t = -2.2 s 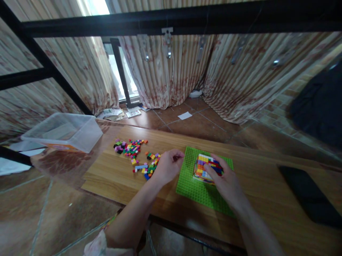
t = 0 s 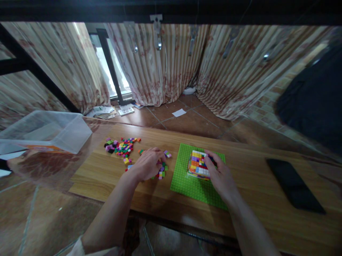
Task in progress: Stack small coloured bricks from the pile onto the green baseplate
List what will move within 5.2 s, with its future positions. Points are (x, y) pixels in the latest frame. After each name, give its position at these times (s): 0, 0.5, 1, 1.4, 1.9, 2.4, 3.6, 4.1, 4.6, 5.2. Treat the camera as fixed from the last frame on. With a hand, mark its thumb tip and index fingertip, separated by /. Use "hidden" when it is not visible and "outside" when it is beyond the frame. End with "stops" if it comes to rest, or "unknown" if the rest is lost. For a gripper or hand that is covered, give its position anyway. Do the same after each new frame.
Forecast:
small green brick: hidden hidden (184, 161) (194, 165) (202, 163) (191, 166) (194, 169) hidden hidden hidden
left hand: (159, 165)/(165, 165) (163, 162)/(167, 164) (184, 161)/(183, 160) (193, 166)/(192, 163) (164, 161)/(167, 163) (188, 167)/(190, 174) (192, 166)/(191, 170) (194, 167)/(192, 169) (196, 169)/(192, 167) (197, 167)/(194, 160)
right hand: (205, 156)/(203, 152) (205, 158)/(203, 152) (210, 159)/(206, 151) (193, 168)/(189, 163) (203, 166)/(198, 162) (193, 168)/(192, 167) (198, 166)/(200, 159) (195, 166)/(199, 155) (195, 166)/(197, 155) (201, 162)/(202, 153)

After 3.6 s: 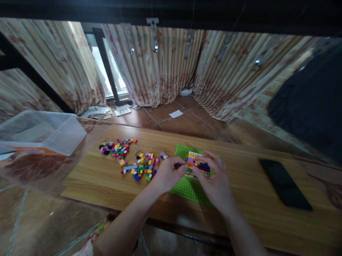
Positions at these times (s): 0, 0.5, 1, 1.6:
left hand: (189, 167)/(188, 171) (190, 169)/(188, 170) (192, 170)/(188, 168) (193, 168)/(190, 161)

